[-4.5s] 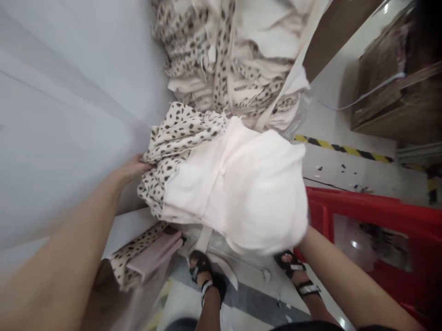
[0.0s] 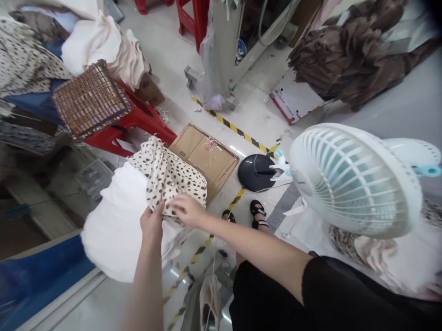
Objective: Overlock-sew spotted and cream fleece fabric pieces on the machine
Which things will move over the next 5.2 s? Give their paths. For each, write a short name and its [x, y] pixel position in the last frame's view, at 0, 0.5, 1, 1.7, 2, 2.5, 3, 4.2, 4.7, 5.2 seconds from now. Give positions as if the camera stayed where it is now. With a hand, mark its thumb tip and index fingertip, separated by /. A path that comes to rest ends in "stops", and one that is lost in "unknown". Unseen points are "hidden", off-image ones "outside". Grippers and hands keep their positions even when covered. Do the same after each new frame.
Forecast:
stack of cream and spotted fleece pieces: [144, 210] [142, 207] [143, 205] [143, 206] [145, 205] [146, 204] [145, 202] [147, 201] [147, 200] [145, 198]
left hand: [163, 201]/[160, 200] [153, 204]/[147, 207] [156, 203]/[148, 207] [161, 204]/[142, 205] [172, 203]/[146, 200] [175, 202]/[149, 197] [177, 201]/[154, 194] stops
right hand: [177, 205]/[174, 202] [161, 213]/[161, 212] [192, 191]/[191, 191] [193, 198]/[192, 197] [171, 222]/[165, 217] [181, 211]/[178, 209] [198, 192]/[198, 190] [198, 191]/[198, 187] [191, 196]/[193, 197] [189, 199]/[188, 197]

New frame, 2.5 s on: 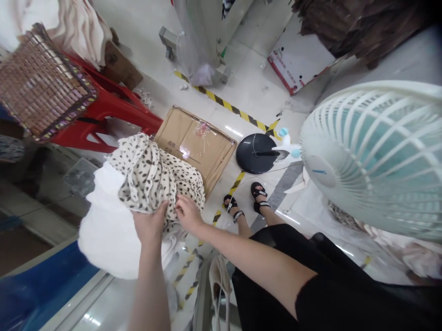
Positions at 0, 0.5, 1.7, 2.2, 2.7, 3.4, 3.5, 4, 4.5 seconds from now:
stack of cream and spotted fleece pieces: [139, 204] [139, 202] [142, 200] [142, 198] stops
left hand: [169, 201]/[138, 200] [171, 199]/[145, 194] stops
right hand: [178, 209]/[174, 207] [194, 185]/[194, 183] [194, 184]/[194, 179] [187, 190]/[189, 190] [185, 193]/[184, 191] [196, 196]/[190, 191] [195, 195]/[191, 189] [196, 180]/[192, 171] [188, 184]/[189, 183]

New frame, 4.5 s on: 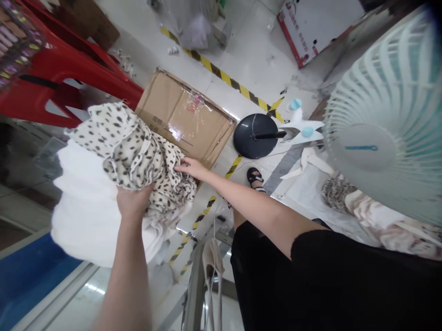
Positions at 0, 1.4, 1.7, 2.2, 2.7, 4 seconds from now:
stack of cream and spotted fleece pieces: [120, 182] [119, 189] [118, 192] [117, 194] [119, 198] [114, 204]
left hand: [154, 183]/[125, 176] [153, 180]/[134, 172] [152, 180]/[138, 172] [147, 183]/[136, 177] [148, 187]/[142, 179] [178, 186]/[157, 180]
right hand: [177, 169]/[178, 167] [173, 171]/[170, 157] [169, 169]/[172, 172] [167, 170]/[170, 171] [160, 167]/[160, 153] [164, 172]/[168, 159]

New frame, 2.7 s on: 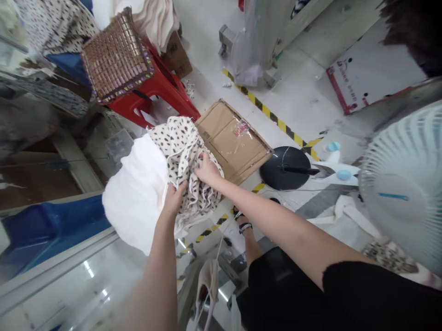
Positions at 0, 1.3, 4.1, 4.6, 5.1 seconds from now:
stack of cream and spotted fleece pieces: [162, 182] [155, 186] hidden outside outside
left hand: [184, 181]/[180, 174] [207, 187]/[192, 177] unknown

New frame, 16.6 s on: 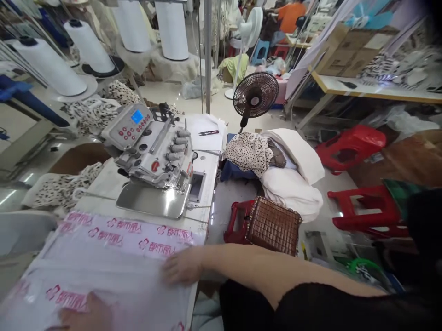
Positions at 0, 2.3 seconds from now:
left hand: [94, 293]/[59, 312] outside
right hand: [181, 283]/[168, 283] [62, 251]/[42, 251]

